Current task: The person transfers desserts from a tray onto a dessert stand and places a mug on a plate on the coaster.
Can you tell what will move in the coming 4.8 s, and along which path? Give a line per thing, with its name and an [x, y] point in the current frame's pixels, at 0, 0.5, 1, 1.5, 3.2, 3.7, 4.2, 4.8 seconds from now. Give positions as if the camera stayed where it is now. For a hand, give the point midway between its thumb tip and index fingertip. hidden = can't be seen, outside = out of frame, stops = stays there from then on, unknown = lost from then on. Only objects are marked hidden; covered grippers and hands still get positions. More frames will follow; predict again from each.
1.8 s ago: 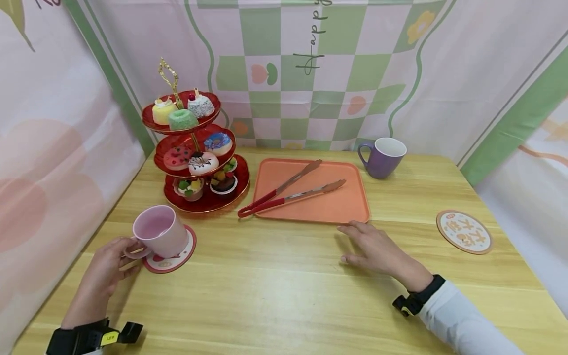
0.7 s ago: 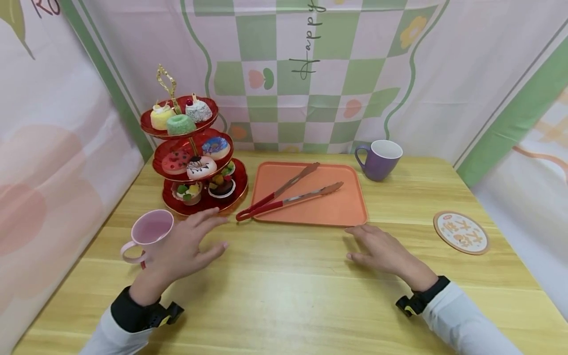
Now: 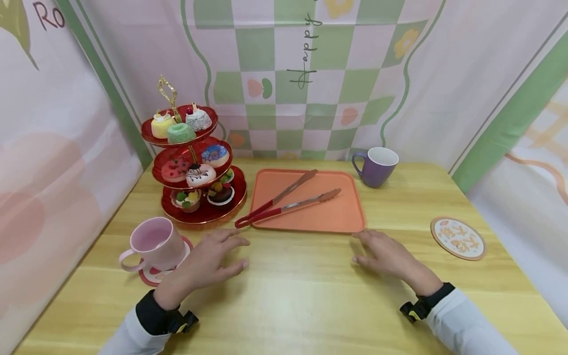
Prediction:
round white coaster with orange pattern: [458, 239] [458, 239] [458, 239] [458, 239] [459, 238] [459, 235] [449, 225] [404, 223]
left hand: [257, 256] [262, 261] [266, 262] [269, 266] unknown
right hand: [364, 247] [371, 245] [378, 244] [400, 239] [492, 233] [495, 224] [482, 215] [433, 210]

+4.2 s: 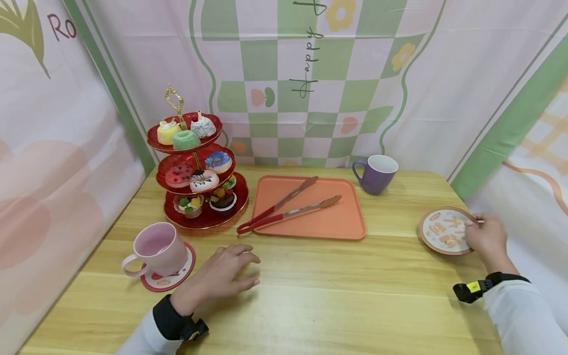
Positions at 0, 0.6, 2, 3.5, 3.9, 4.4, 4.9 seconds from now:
round white coaster with orange pattern: [449, 231] [404, 229] [324, 253] [286, 260] [267, 260] [244, 259] [226, 263]
left hand: [268, 275] [271, 272] [288, 264] [272, 257] [254, 257] [232, 256] [214, 258]
right hand: [481, 222] [433, 216] [347, 235] [337, 249] [348, 251] [356, 249] [368, 241]

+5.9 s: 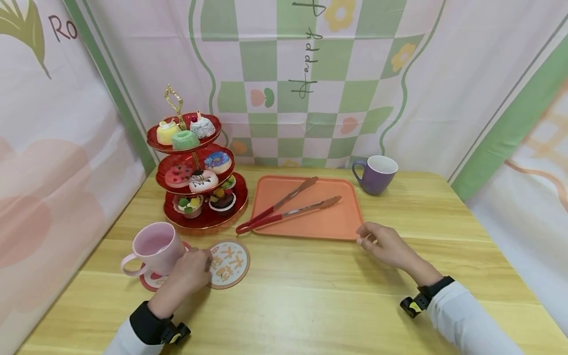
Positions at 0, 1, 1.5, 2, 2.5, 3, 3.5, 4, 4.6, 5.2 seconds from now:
purple mug with white interior: [378, 176] [378, 176] [377, 175] [376, 176] [375, 175] [381, 174] [378, 174] [369, 180] [352, 190] [328, 208]
left hand: [220, 271] [265, 286] [273, 297] [271, 300] [269, 301] [269, 299] [271, 295] [275, 290] [277, 278] [279, 272]
right hand: [370, 238] [398, 181] [396, 169] [394, 169] [393, 169] [399, 166] [396, 166] [386, 174] [369, 185] [347, 203]

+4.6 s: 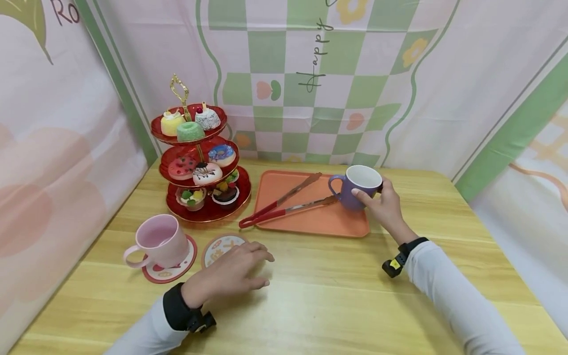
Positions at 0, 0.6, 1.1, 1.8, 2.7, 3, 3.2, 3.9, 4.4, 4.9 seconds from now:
purple mug with white interior: [359, 188] [336, 205] [322, 218] [309, 227] [301, 228] [289, 225] [276, 226] [242, 230] [229, 234] hidden
left hand: [281, 274] [283, 269] [289, 243] [291, 233] [282, 233] [268, 232] [255, 233] [219, 239] [206, 245] unknown
right hand: [375, 183] [352, 201] [338, 216] [324, 225] [322, 225] [327, 225] [329, 227] [334, 239] [336, 240] unknown

